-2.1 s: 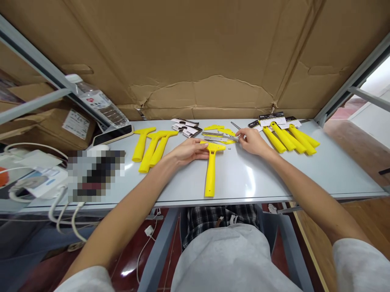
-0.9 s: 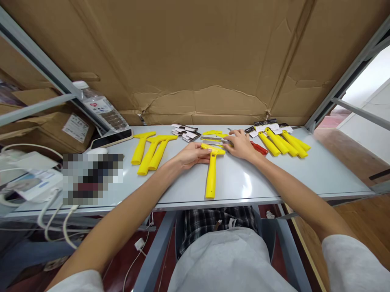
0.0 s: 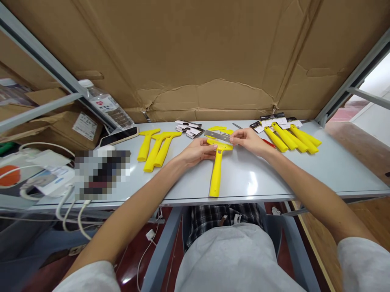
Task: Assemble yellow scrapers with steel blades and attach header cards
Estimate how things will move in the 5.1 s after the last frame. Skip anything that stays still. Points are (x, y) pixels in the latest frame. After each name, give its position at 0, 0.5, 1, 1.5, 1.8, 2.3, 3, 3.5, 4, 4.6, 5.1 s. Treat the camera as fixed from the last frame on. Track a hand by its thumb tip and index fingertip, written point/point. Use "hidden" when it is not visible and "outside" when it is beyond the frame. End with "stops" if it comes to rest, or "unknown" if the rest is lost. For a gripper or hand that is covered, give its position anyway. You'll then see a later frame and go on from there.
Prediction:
steel scraper blade: (218, 136) (219, 137) (222, 138) (231, 138) (236, 135) (217, 145) (216, 143) (217, 137) (221, 136) (217, 138) (217, 140)
right hand: (228, 141)/(230, 142) (228, 141)/(232, 142) (232, 138)/(239, 139) (239, 121)/(242, 131) (238, 119)/(236, 126) (224, 147)/(227, 133) (223, 144)/(228, 140) (225, 140)/(229, 137) (227, 135)/(233, 136) (225, 138)/(230, 138) (223, 140)/(229, 141)

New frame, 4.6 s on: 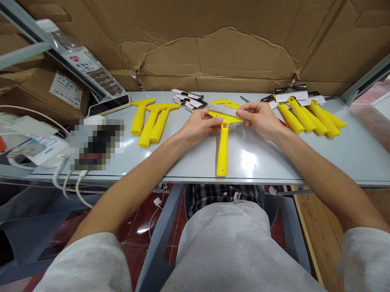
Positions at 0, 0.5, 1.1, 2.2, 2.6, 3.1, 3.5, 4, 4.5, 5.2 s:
left hand: (227, 121)/(225, 114) (228, 121)/(225, 115) (224, 116)/(222, 117) (215, 110)/(217, 113) (217, 113)/(218, 113) (217, 112)/(217, 112) (217, 111)/(218, 112) (218, 113)/(218, 113) (216, 110)/(213, 112) (215, 112)/(215, 112)
right hand: (233, 112)/(238, 113) (229, 115)/(236, 116) (226, 118)/(235, 117) (232, 119)/(235, 114) (232, 117)/(237, 113) (232, 117)/(237, 114) (234, 118)/(238, 111) (232, 115)/(237, 113) (246, 115)/(244, 113) (242, 116)/(240, 118)

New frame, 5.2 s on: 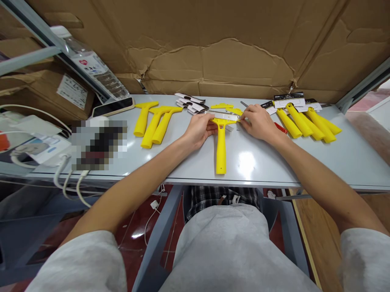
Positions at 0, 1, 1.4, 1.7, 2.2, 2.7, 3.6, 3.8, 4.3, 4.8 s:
yellow clamp plate: (235, 112) (246, 111) (246, 108) (247, 107) (246, 109) (246, 109) (229, 109) (227, 111) (226, 113) (226, 118)
steel scraper blade: (243, 118) (246, 109) (246, 114) (239, 124) stops
right hand: (243, 121)/(241, 122) (244, 109)/(251, 111) (246, 111)/(251, 115) (246, 110)/(253, 113) (245, 108)/(250, 105) (244, 111)/(251, 94) (226, 107)/(229, 96) (221, 111)/(225, 101) (220, 113)/(223, 110) (220, 113)/(221, 113)

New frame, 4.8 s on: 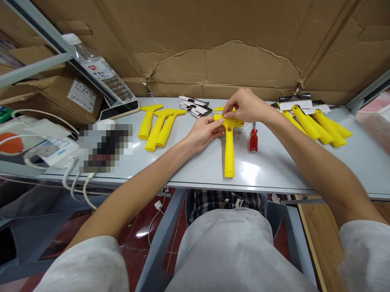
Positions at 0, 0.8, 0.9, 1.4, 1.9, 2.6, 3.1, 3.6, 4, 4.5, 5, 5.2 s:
yellow scraper handle: (229, 147) (228, 147) (227, 148) (224, 148) (223, 148) (219, 145) (218, 144) (215, 142) (215, 141) (214, 141) (215, 143) (215, 145)
yellow clamp plate: (230, 122) (228, 122) (229, 123) (228, 124) (228, 123) (223, 120) (224, 120) (221, 117) (221, 117) (221, 117) (223, 120) (226, 123)
right hand: (224, 116)/(224, 116) (232, 118)/(237, 119) (233, 120)/(237, 120) (232, 121)/(234, 120) (232, 119)/(234, 120) (230, 122)/(233, 114) (231, 122)/(234, 113) (252, 128)/(255, 119) (254, 131)/(256, 121) (264, 127)/(264, 122) (264, 123)/(266, 123) (248, 113)/(249, 114)

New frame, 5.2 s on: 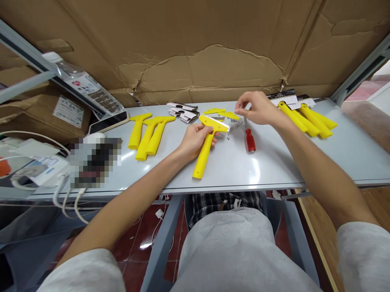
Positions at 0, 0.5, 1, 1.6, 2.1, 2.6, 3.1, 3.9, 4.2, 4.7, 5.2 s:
steel scraper blade: (216, 120) hidden hidden hidden (213, 117) (209, 114) (209, 114) (216, 120) (217, 117) (216, 118) (215, 120)
yellow clamp plate: (214, 125) (217, 129) (219, 129) (219, 129) (211, 121) (208, 119) (208, 119) (213, 124) stops
red-handled screwdriver: (248, 132) (248, 132) (248, 132) (248, 132) (248, 132) (255, 125) (258, 124) hidden hidden (249, 135) (249, 135)
left hand: (215, 129)/(214, 129) (223, 132)/(219, 136) (222, 135)/(220, 137) (223, 134)/(221, 136) (211, 126)/(211, 127) (208, 123)/(206, 125) (209, 123)/(207, 125) (215, 128)/(214, 128) (215, 133)/(205, 111) (211, 139)/(214, 127) (210, 138)/(212, 130)
right hand: (234, 114)/(235, 114) (214, 123)/(214, 125) (213, 125)/(216, 120) (211, 124)/(216, 120) (232, 121)/(236, 118) (251, 126)/(247, 110) (249, 125)/(249, 116) (214, 127)/(219, 129) (218, 125)/(221, 125) (218, 126)/(220, 128) (214, 115)/(219, 125)

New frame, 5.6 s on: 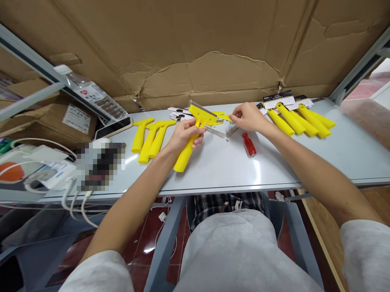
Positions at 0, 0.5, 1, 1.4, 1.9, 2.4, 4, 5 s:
yellow scraper handle: (190, 142) (190, 143) (192, 144) (194, 146) (196, 146) (195, 148) (194, 143) (194, 141)
steel scraper blade: (204, 109) (201, 109) (203, 110) (207, 114) (208, 115) (208, 116) (201, 111) (198, 111)
yellow clamp plate: (202, 116) (201, 117) (202, 118) (206, 121) (206, 122) (207, 123) (200, 117) (198, 116)
red-handled screwdriver: (245, 135) (245, 135) (245, 135) (245, 135) (245, 135) (245, 135) (250, 109) (251, 102)
left hand: (206, 132)/(201, 129) (204, 129)/(193, 127) (204, 132)/(195, 128) (208, 134)/(202, 134) (211, 136)/(206, 137) (212, 137)/(206, 137) (205, 129)/(199, 128) (202, 127)/(198, 127)
right hand: (230, 117)/(232, 122) (237, 130)/(236, 129) (245, 129)/(245, 128) (229, 119)/(232, 120) (218, 127)/(220, 129) (217, 128)/(219, 130) (252, 113)/(259, 115) (253, 106)/(258, 105)

